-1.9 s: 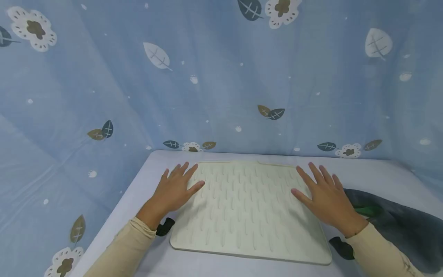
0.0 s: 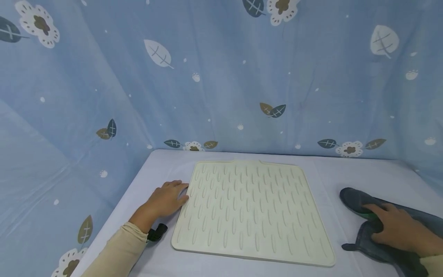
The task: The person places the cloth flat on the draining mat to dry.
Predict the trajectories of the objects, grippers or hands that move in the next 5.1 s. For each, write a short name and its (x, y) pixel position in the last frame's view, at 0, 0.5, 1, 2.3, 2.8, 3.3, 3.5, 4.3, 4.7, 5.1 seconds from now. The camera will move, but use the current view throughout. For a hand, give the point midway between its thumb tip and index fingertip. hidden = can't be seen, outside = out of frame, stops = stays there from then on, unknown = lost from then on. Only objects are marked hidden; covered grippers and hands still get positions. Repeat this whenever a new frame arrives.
dark grey cloth with green underside: (395, 231) (391, 229) (391, 227) (375, 212) (367, 206) (350, 199) (343, 197) (311, 182) (294, 179) (276, 176)
right hand: (374, 227) (376, 225) (377, 217) (356, 198) (349, 192) (339, 185) (334, 184) (307, 175) (293, 172) (273, 171)

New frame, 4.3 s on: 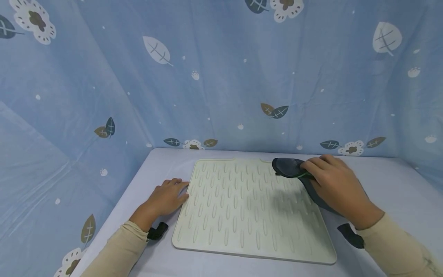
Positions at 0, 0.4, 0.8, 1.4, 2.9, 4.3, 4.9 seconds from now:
dark grey cloth with green underside: (315, 183) (298, 179) (282, 175) (273, 183) (273, 189) (265, 191) (264, 192)
right hand: (308, 174) (294, 171) (274, 170) (251, 176) (237, 188) (260, 185) (283, 195)

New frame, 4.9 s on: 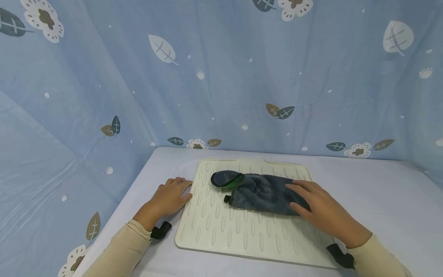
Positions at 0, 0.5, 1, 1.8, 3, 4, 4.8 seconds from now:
dark grey cloth with green underside: (269, 193) (269, 194) (269, 194) (270, 194) (270, 194) (262, 196) (255, 199)
left hand: (188, 190) (189, 190) (191, 188) (224, 195) (230, 203) (207, 194) (206, 193)
right hand: (288, 197) (299, 203) (306, 202) (314, 197) (307, 206) (298, 207) (292, 212)

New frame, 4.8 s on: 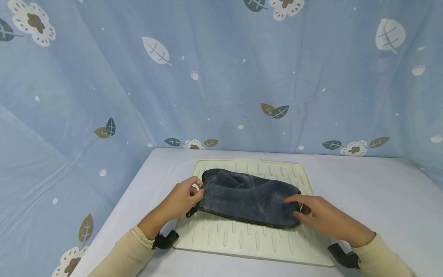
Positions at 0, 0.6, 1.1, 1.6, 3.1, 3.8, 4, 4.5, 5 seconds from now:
dark grey cloth with green underside: (251, 199) (250, 199) (248, 205) (249, 208) (249, 210) (250, 210) (249, 210) (249, 209) (247, 206)
left hand: (202, 193) (206, 189) (205, 201) (203, 214) (199, 212) (203, 175) (203, 178) (203, 175) (210, 153)
right hand: (287, 211) (292, 219) (294, 227) (297, 233) (287, 218) (279, 229) (281, 232) stops

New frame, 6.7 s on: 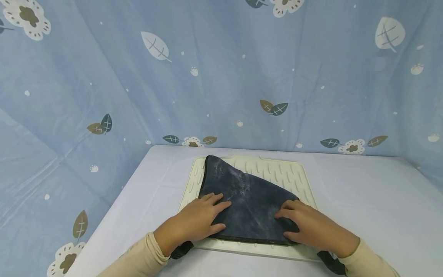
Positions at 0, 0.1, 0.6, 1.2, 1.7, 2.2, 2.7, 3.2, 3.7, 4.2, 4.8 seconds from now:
right hand: (278, 232) (277, 229) (279, 213) (279, 186) (267, 194) (266, 198) (264, 198) (263, 200) (264, 197) (269, 189) (269, 183)

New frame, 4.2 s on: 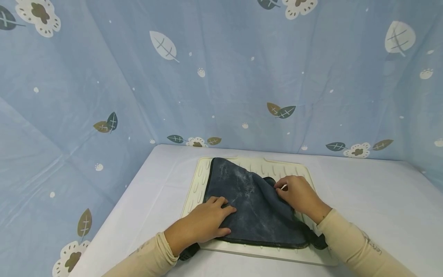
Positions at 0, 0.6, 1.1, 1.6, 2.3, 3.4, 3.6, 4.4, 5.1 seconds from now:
right hand: (275, 192) (276, 185) (282, 173) (287, 165) (294, 158) (290, 172) (290, 171) (283, 175) (266, 216)

